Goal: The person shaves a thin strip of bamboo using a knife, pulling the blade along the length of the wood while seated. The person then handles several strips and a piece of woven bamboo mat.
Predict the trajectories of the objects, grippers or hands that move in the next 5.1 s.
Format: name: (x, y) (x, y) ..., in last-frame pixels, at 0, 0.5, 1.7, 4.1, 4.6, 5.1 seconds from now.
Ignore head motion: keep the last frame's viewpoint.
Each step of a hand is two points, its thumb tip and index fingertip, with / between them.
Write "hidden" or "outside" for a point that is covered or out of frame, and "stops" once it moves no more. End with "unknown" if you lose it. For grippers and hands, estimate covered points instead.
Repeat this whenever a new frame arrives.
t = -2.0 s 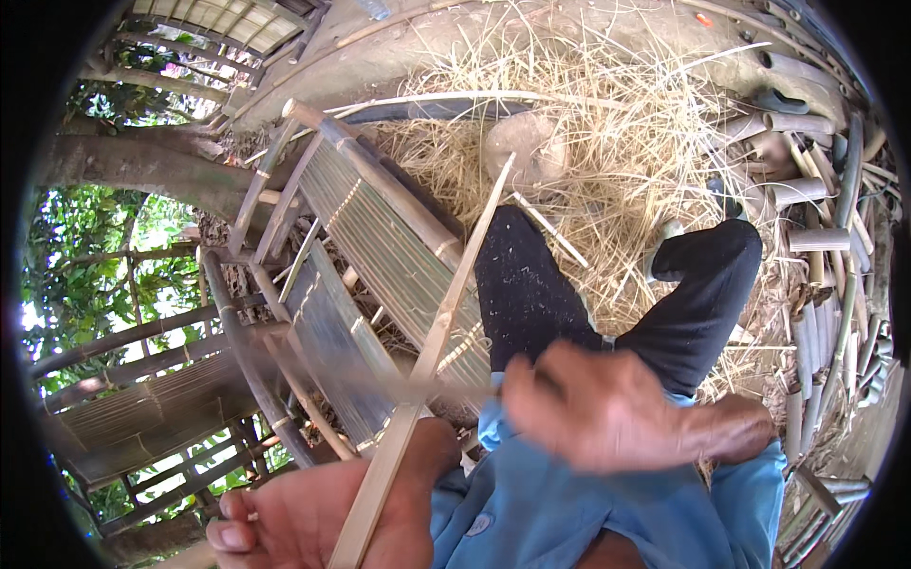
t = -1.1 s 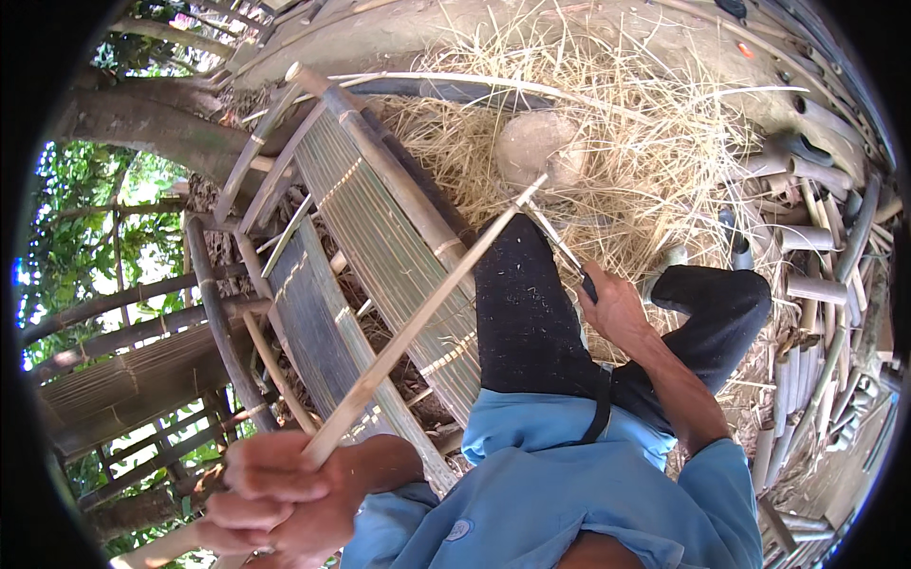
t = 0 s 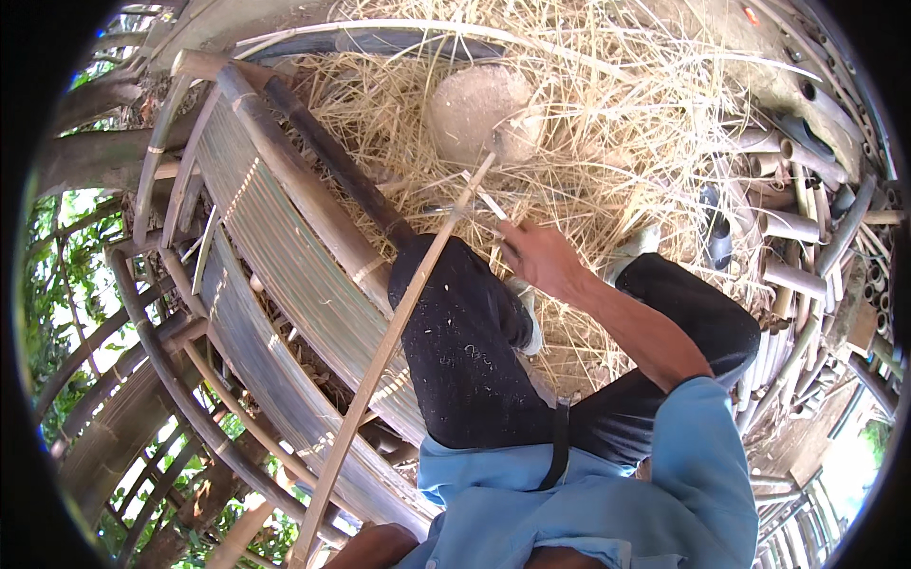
long knife with dark handle: (477, 220) (502, 179) (481, 202) (512, 173) (459, 185) (519, 178)
thin bamboo strip: (382, 356) (387, 334) (358, 339) hidden hidden hidden
right hand: (503, 244)/(508, 232) (527, 229)/(527, 217) (507, 238)/(512, 222) (539, 213)/(546, 204) (506, 228)/(507, 218) (550, 219)/(555, 210)

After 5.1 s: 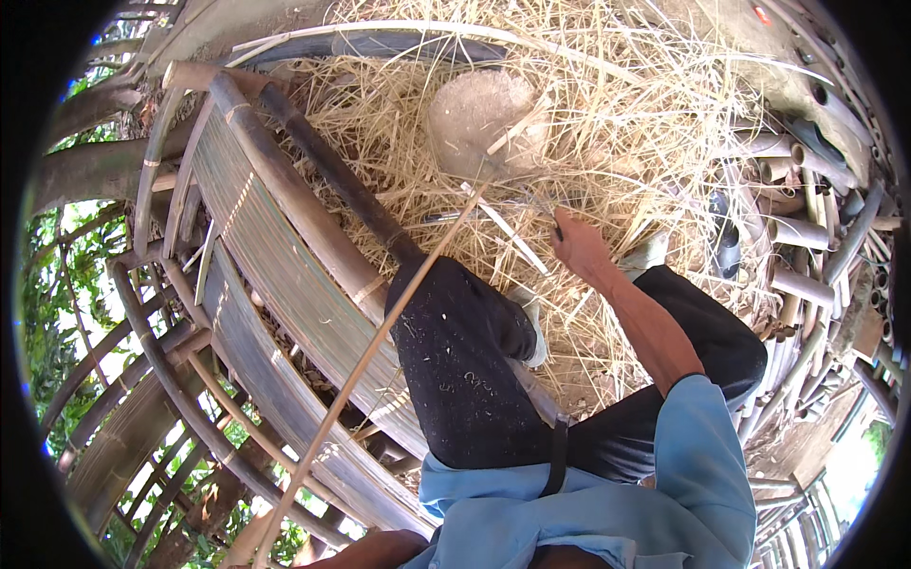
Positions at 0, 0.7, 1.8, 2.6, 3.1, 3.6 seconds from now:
long knife with dark handle: (521, 189) (477, 198) (463, 222) (577, 196) (576, 207) (573, 193)
thin bamboo strip: hidden (374, 361) (336, 357) (241, 362) (191, 363) (299, 389)
right hand: (553, 231)/(558, 222) (512, 259)/(512, 249) (497, 248)/(497, 230) (575, 254)/(592, 241) (573, 258)/(585, 231) (579, 250)/(594, 242)

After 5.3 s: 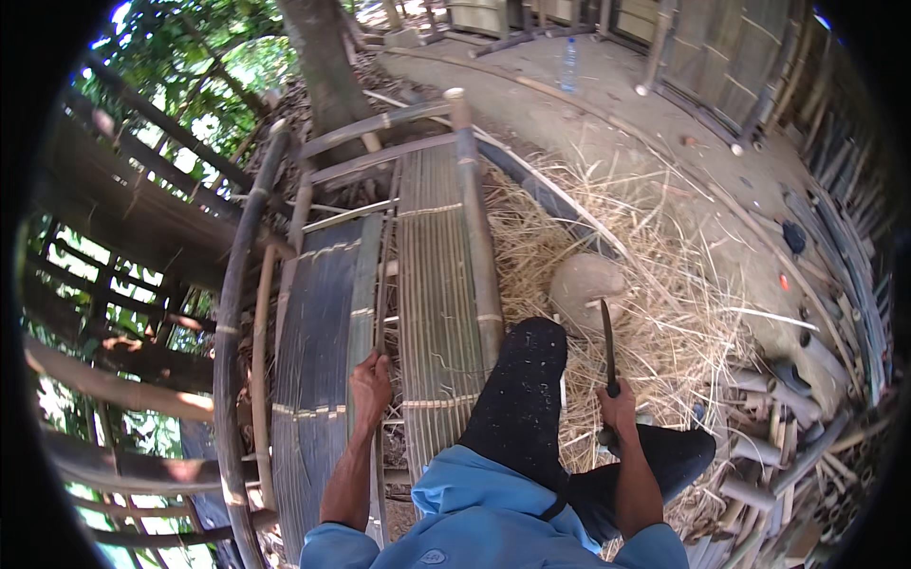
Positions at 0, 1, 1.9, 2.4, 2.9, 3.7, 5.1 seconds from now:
long knife with dark handle: (609, 353) (610, 335) (606, 330) (621, 302) (575, 340) (516, 334) (530, 340)
thin bamboo strip: hidden (370, 397) (333, 275) hidden hidden (501, 377) (484, 361)
left hand: (381, 355)/(383, 359) (385, 412)/(377, 400) (344, 228)/(357, 236) unknown
right hand: (601, 386)/(610, 387) (602, 381)/(612, 385) (601, 375)/(612, 372) (605, 361)/(617, 344) (574, 391)/(586, 374) (539, 395)/(552, 390) (570, 370)/(574, 363)

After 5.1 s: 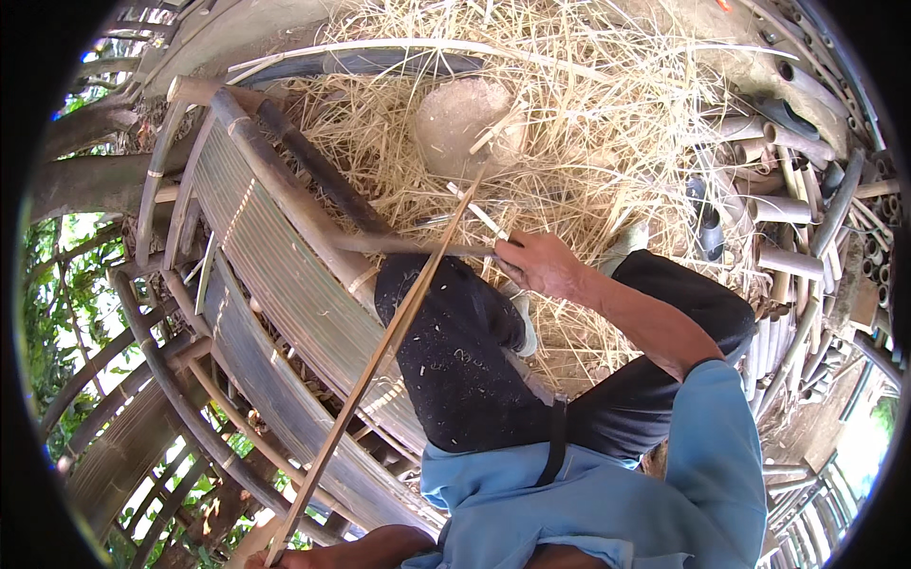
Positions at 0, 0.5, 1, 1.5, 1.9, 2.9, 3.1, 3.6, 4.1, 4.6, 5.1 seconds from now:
long knife with dark handle: (434, 248) (507, 186) (451, 253) (346, 420) (423, 305) (501, 176) (528, 176) (455, 268) (399, 346) (455, 201) (438, 239)
thin bamboo strip: (377, 356) (374, 360) (358, 447) (368, 439) (368, 411) (390, 354) (385, 359) (366, 428) (360, 432) (384, 378) (384, 361)
right hand: (507, 249)/(507, 237) (553, 220)/(551, 207) (500, 308)/(512, 292) (452, 418)/(447, 408) (486, 343)/(483, 332) (535, 219)/(532, 208) (560, 214)/(560, 205) (505, 306)/(514, 292) (486, 360)/(482, 352) (511, 248)/(505, 233) (522, 240)/(514, 229)

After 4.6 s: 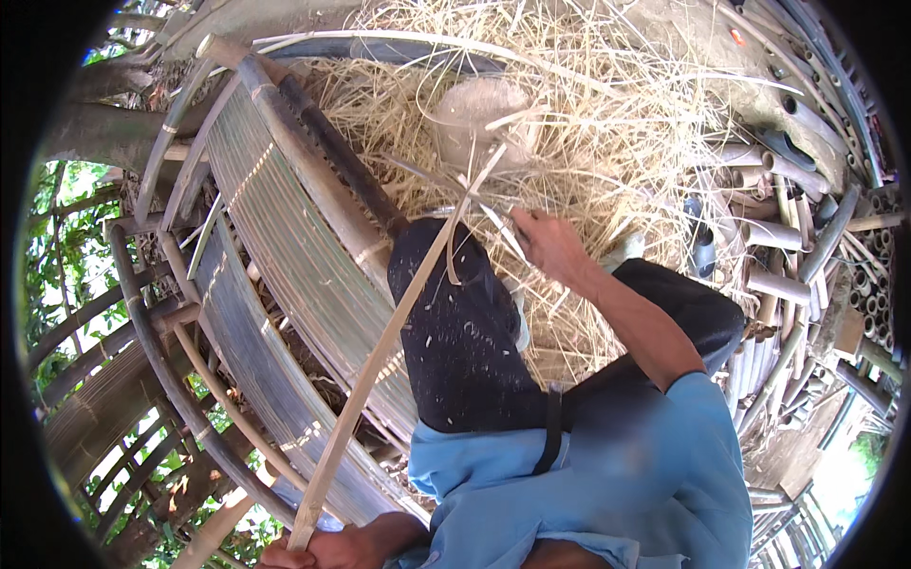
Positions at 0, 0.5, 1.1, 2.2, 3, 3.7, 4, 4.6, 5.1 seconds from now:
long knife with dark handle: (463, 192) (440, 230) (510, 188) (368, 362) (490, 185) (507, 191) (497, 188) (489, 176) (519, 178)
thin bamboo strip: (384, 349) (381, 337) (363, 365) (398, 374) (403, 327) (390, 313) (386, 314) (387, 317) (360, 306)
right hand: (512, 242)/(507, 227) (520, 238)/(513, 227) (542, 235)/(549, 223) (484, 337)/(480, 325) (527, 218)/(529, 209) (546, 221)/(543, 211) (529, 219)/(533, 210) (527, 218)/(529, 208) (546, 228)/(546, 219)

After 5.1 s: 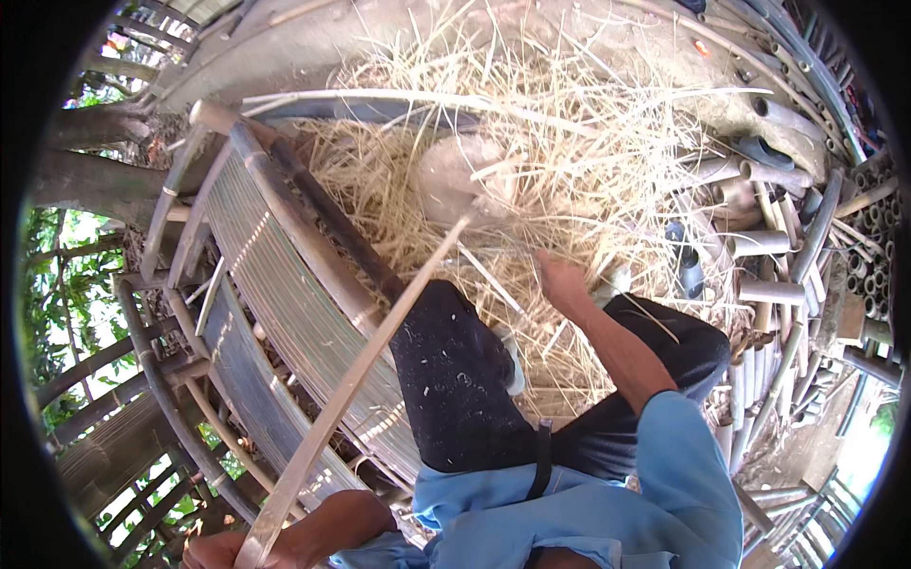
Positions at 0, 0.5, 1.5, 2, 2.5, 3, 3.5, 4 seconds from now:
long knife with dark handle: (505, 228) (511, 219) (581, 289) (556, 184) (414, 370) (516, 198) (539, 199) (725, 52)
thin bamboo strip: (360, 370) (249, 348) hidden (384, 213) (439, 273) (495, 233) (497, 244) (497, 270)
right hand: (534, 273)/(534, 265) (535, 266)/(543, 254) (556, 298)/(568, 285) (593, 288)/(602, 278) (475, 382)/(531, 337) (559, 278)/(585, 252) (582, 267)/(608, 260) (744, 112)/(739, 136)

